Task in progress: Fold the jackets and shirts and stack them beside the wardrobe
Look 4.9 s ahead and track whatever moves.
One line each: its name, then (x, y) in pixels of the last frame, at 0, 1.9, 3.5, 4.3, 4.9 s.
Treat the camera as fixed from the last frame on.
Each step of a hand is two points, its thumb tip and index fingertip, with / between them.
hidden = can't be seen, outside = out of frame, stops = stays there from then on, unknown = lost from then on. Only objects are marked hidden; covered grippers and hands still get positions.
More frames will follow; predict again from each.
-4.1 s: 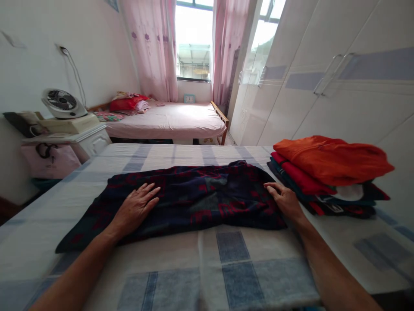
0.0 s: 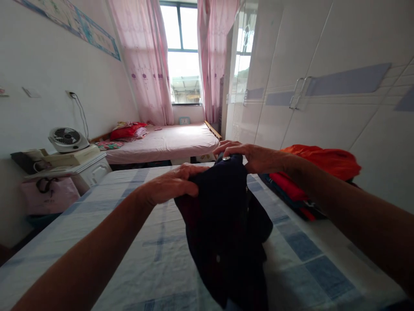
dark navy and red plaid shirt: (223, 220) (203, 226) (198, 227) (216, 222) (277, 118)
left hand: (197, 196)/(214, 183) (167, 204)/(162, 195) unknown
right hand: (232, 173)/(220, 166) (226, 185)/(227, 186) (215, 203)/(213, 201) (263, 213)/(256, 204) (323, 106)/(323, 96)

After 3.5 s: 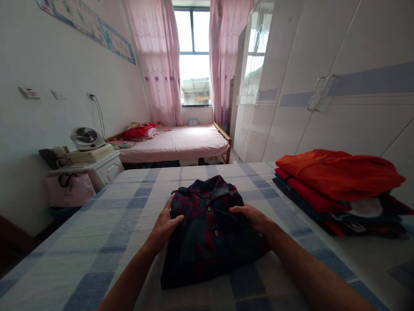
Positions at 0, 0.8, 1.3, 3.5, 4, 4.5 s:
dark navy and red plaid shirt: (210, 233) (227, 229) (292, 122) (333, 167) stops
right hand: (229, 210)/(227, 207) (290, 227)/(281, 216) (365, 106)/(364, 95) (270, 215)/(268, 207) stops

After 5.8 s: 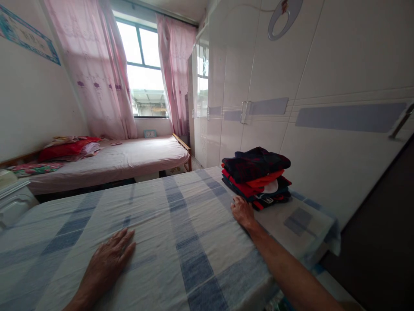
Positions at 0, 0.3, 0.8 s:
right hand: (233, 204)/(232, 200) (240, 182)/(237, 179) (259, 169)/(261, 167)

